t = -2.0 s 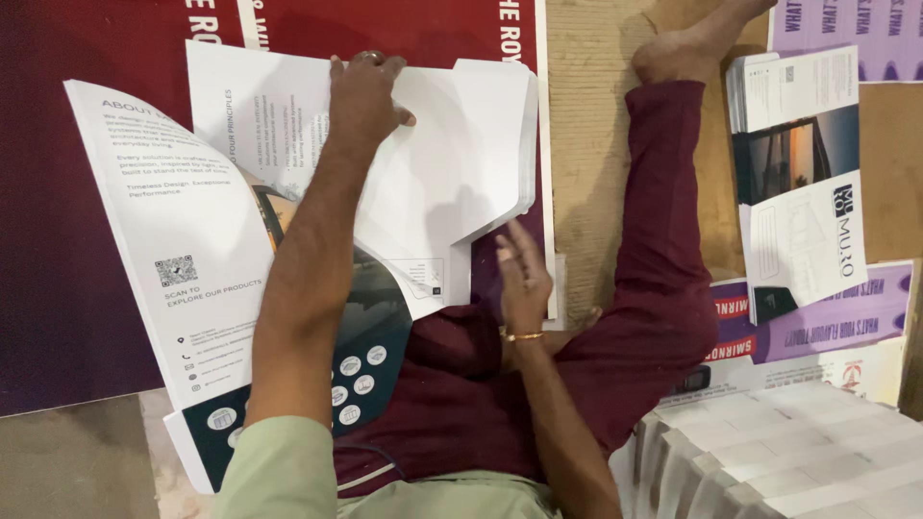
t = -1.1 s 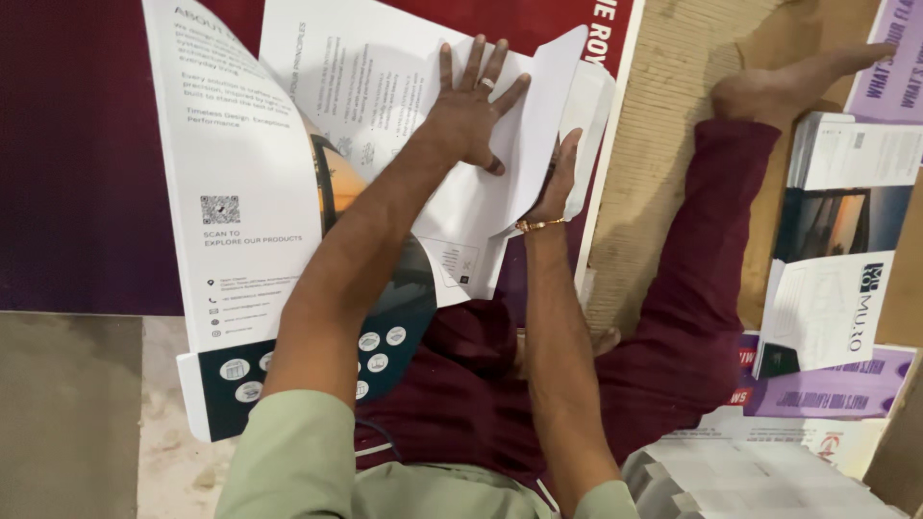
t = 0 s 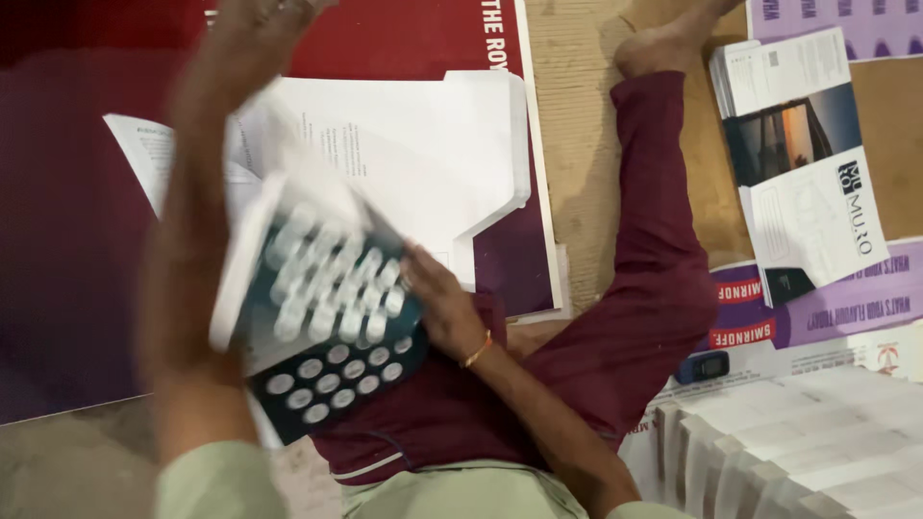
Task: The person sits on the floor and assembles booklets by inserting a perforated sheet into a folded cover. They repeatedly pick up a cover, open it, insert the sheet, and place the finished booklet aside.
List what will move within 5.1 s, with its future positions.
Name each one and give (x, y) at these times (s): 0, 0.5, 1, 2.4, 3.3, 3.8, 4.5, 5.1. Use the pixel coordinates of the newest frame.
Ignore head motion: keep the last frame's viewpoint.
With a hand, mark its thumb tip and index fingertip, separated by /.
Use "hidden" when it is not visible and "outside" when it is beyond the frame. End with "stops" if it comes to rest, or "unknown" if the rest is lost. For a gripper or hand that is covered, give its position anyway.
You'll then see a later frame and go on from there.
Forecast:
printed folder sheet with dark flap: (310, 231) (251, 264) (259, 261) (262, 249) hidden hidden hidden hidden
printed folder sheet with dark flap: (397, 159) (397, 159) (385, 160) (352, 149) (293, 283) (255, 257) stops
printed folder sheet with dark flap: hidden hidden hidden hidden (385, 178) (385, 178) (381, 181) (346, 163)
left hand: (315, 11)/(325, 2) (420, 123)/(401, 61) (420, 136)/(404, 76) unknown
right hand: (427, 299)/(408, 262) (395, 367)/(369, 332) (404, 346)/(393, 300) (393, 134)/(425, 82) (413, 376)/(378, 332) (425, 359)/(385, 326) (521, 234)/(520, 214) (528, 127)/(499, 114)

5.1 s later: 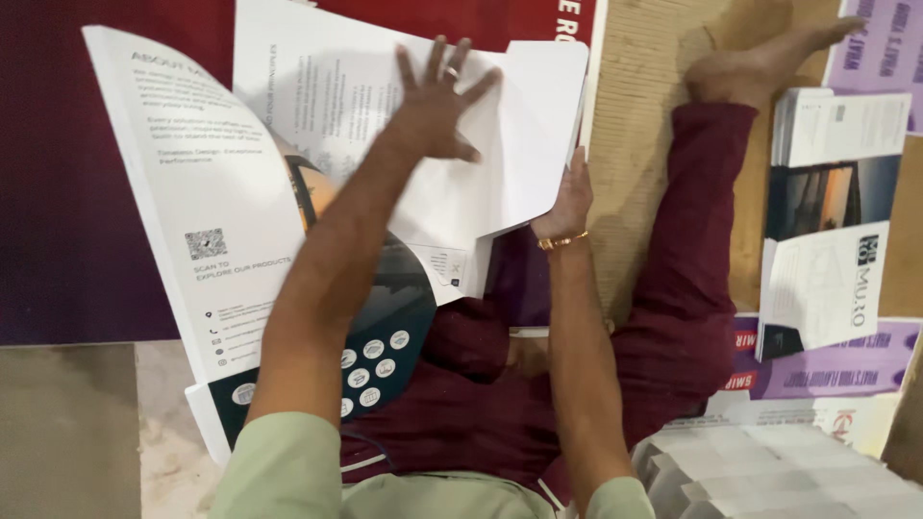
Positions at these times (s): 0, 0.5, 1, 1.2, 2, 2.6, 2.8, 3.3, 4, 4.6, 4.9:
printed folder sheet with dark flap: (382, 151) (391, 139) (388, 165) (386, 173) (297, 267) (264, 255) (260, 236) stops
printed folder sheet with dark flap: hidden hidden hidden hidden (418, 172) (418, 172) (412, 175) (403, 156) (369, 130) (385, 149) (379, 160)
left hand: (475, 160)/(492, 63) (492, 144)/(515, 67) (382, 11)/(368, 2) (392, 25)/(377, 12) (426, 91)/(419, 31) (444, 133)/(440, 64) (445, 131)/(443, 62) (444, 107)/(431, 45) (481, 159)/(499, 61) (398, 34)/(380, 16) (391, 42)/(376, 27)
right hand: (585, 151)/(555, 126) (536, 109)/(531, 72) (418, 176)/(471, 116) (412, 232)/(461, 178) (382, 431)/(368, 348) (404, 373)/(415, 303) (432, 335)/(446, 275) (570, 225)/(596, 204) (561, 101)/(533, 70) (423, 110)/(479, 57) (408, 227)/(461, 173)

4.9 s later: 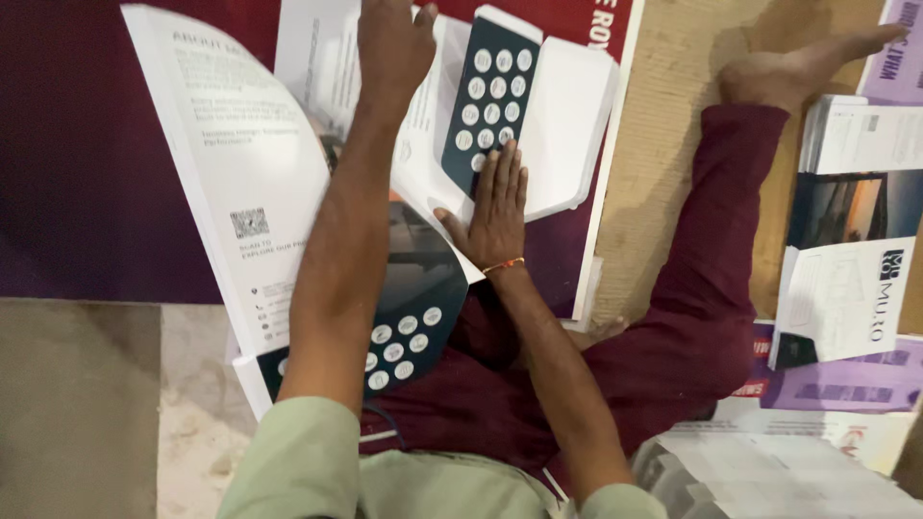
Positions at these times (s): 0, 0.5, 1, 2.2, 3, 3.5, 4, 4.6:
printed folder sheet with dark flap: (415, 137) (346, 247) (289, 221) (300, 204) (300, 204) (300, 204) (300, 204) hidden
printed folder sheet with dark flap: hidden (470, 163) (470, 163) (442, 139) (405, 102) (416, 132) (385, 206) (314, 220)
left hand: (433, 9)/outside (341, 6)/(337, 4) (485, 108)/(492, 29) (493, 98)/(491, 12) (518, 113)/(538, 37) (437, 12)/outside outside (490, 116)/(491, 33)
right hand: (440, 208)/(500, 154) (416, 360)/(411, 307) (405, 393)/(390, 335) (588, 214)/(625, 188) (551, 85)/(552, 47) (440, 179)/(493, 117) (450, 311)/(461, 257) (415, 385)/(413, 328)

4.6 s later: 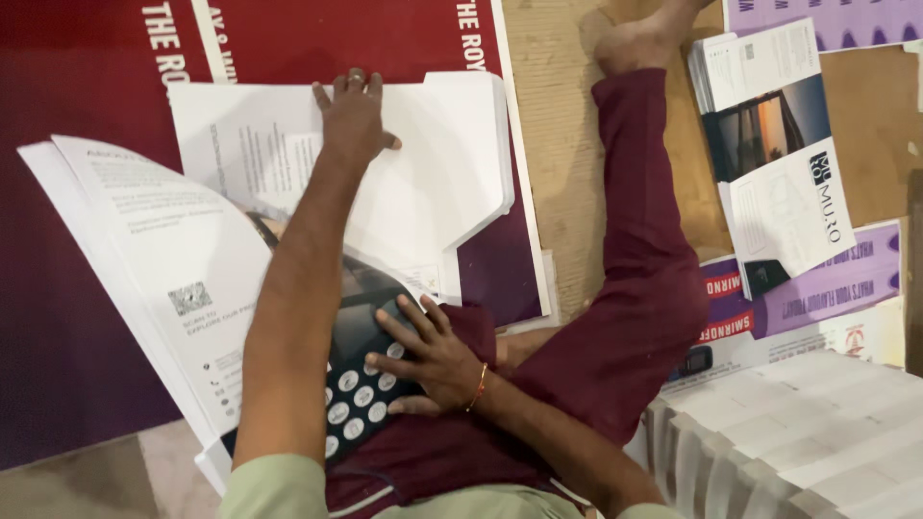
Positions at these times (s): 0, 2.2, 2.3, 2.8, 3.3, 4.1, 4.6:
printed folder sheet with dark flap: (242, 281) (231, 305) (231, 305) (231, 305) hidden hidden hidden
printed folder sheet with dark flap: (368, 195) (333, 182) (328, 199) (341, 196) (267, 306) (234, 296) (234, 296)
printed folder sheet with dark flap: hidden hidden hidden hidden (371, 186) (360, 203) (320, 175)
left hand: (396, 143)/(371, 71) (314, 100)/(282, 54) (313, 104)/(280, 61) (279, 82)/(260, 61) (319, 66)/(295, 59) (391, 157)/(369, 93) (422, 172)/(409, 86)
right hand: (388, 412)/(369, 355) (362, 157)/(393, 90) (355, 179)/(390, 112) (430, 221)/(440, 208) (374, 442)/(349, 371) (415, 321)/(431, 268) (496, 149)/(468, 141)

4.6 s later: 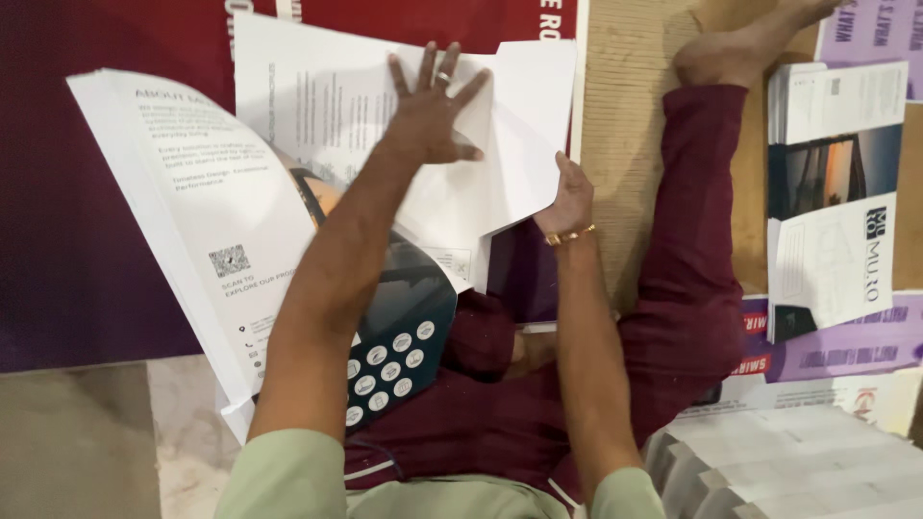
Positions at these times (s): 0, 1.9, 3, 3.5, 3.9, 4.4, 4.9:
printed folder sheet with dark flap: (382, 151) (317, 282) (285, 254) (285, 254) (285, 254) (285, 254) hidden
printed folder sheet with dark flap: hidden (425, 177) (400, 163) (382, 153) (404, 153) (392, 192) (324, 296)
left hand: (479, 164)/(483, 73) (437, 81)/(417, 31) (464, 141)/(457, 46) (484, 167)/(496, 71) unknown
right hand: (562, 154)/(534, 140) (403, 431)/(390, 364) (572, 196)/(554, 163) (540, 118)/(522, 84) (435, 121)/(482, 55) (463, 229)/(486, 186) (411, 444)/(393, 375)

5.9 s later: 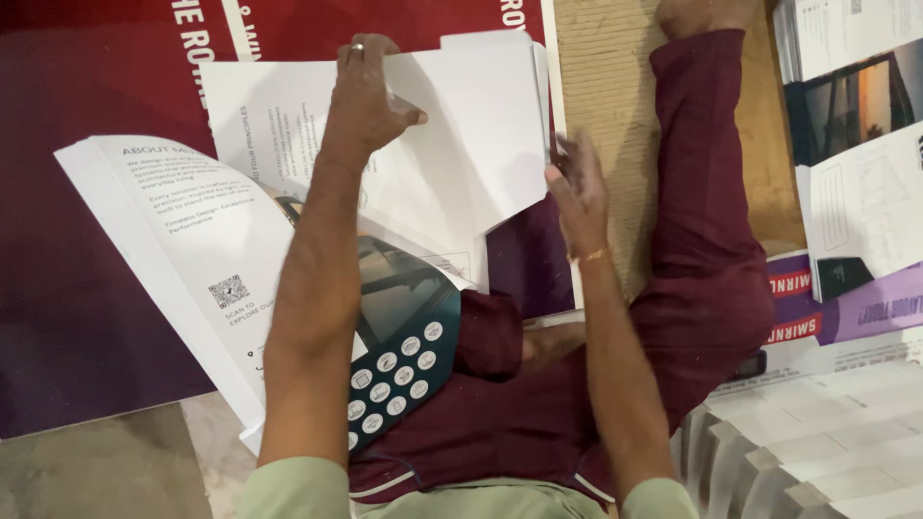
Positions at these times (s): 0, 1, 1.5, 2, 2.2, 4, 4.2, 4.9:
printed folder sheet with dark flap: (389, 166) (386, 152) (377, 161) (308, 276) (286, 261) (291, 276) (291, 276) hidden
printed folder sheet with dark flap: hidden hidden hidden (403, 160) (403, 160) (385, 161) (372, 173) (325, 296)
right hand: (546, 171)/(573, 136) (411, 119)/(446, 51) (439, 203)/(466, 152) (422, 420)/(399, 342) (417, 403)/(400, 340) (407, 149)/(440, 82) (403, 228)/(432, 158) (420, 433)/(402, 356)

